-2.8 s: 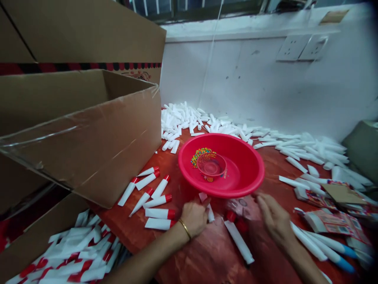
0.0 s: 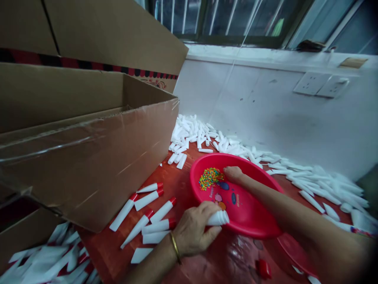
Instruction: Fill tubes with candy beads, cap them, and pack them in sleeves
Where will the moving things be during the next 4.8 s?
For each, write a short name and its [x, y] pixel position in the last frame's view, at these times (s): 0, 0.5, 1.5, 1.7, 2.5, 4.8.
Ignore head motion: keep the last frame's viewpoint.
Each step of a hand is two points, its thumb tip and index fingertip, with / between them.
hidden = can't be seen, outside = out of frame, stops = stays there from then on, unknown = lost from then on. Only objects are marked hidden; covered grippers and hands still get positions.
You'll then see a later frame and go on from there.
white plastic tube: [216, 219] [228, 245] [219, 201] [220, 201] [220, 210] [162, 262]
red tube cap: [221, 214] [205, 184] [228, 194] [226, 195] [226, 206] [169, 257]
red tube cap: [263, 268] [263, 268] hidden hidden hidden outside
left hand: [218, 229]/[223, 211] [233, 260]/[234, 236] [218, 207]/[220, 193] [218, 207]/[220, 194] [226, 217]/[220, 211] outside
right hand: [221, 175]/[222, 172] [203, 187]/[203, 185] [231, 200]/[225, 192] [233, 200]/[223, 194] [229, 204]/[226, 208] outside

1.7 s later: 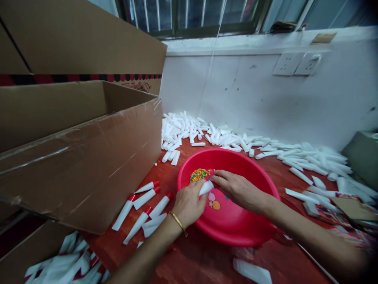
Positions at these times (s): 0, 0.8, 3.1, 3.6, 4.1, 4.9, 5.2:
white plastic tube: [205, 188] [207, 195] [158, 248] stops
white plastic tube: [252, 271] [252, 271] [266, 276] [217, 256] [208, 238] [200, 194] [204, 193]
red tube cap: [214, 182] [215, 192] [169, 245] stops
red tube cap: hidden hidden [281, 260] hidden hidden [217, 183] [220, 187]
left hand: [206, 194]/[208, 182] [214, 201]/[209, 197] [260, 273]/[257, 264] [222, 279]/[218, 264] [199, 249]/[205, 233] [203, 197]/[204, 187] [205, 196]/[207, 187]
right hand: [218, 185]/[209, 181] [213, 189]/[213, 193] [285, 269]/[277, 250] [216, 175]/[213, 176] unknown

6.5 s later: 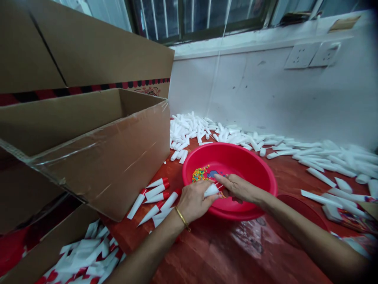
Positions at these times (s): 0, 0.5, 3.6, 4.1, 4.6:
large red plastic basin: [230, 180] [230, 180] hidden hidden [86, 93]
white plastic tube: [211, 191] [206, 190] hidden [160, 243] [155, 236]
red tube cap: [220, 189] [216, 185] hidden [170, 241] [171, 236]
right hand: [214, 176]/[226, 196] [215, 183]/[218, 188] unknown

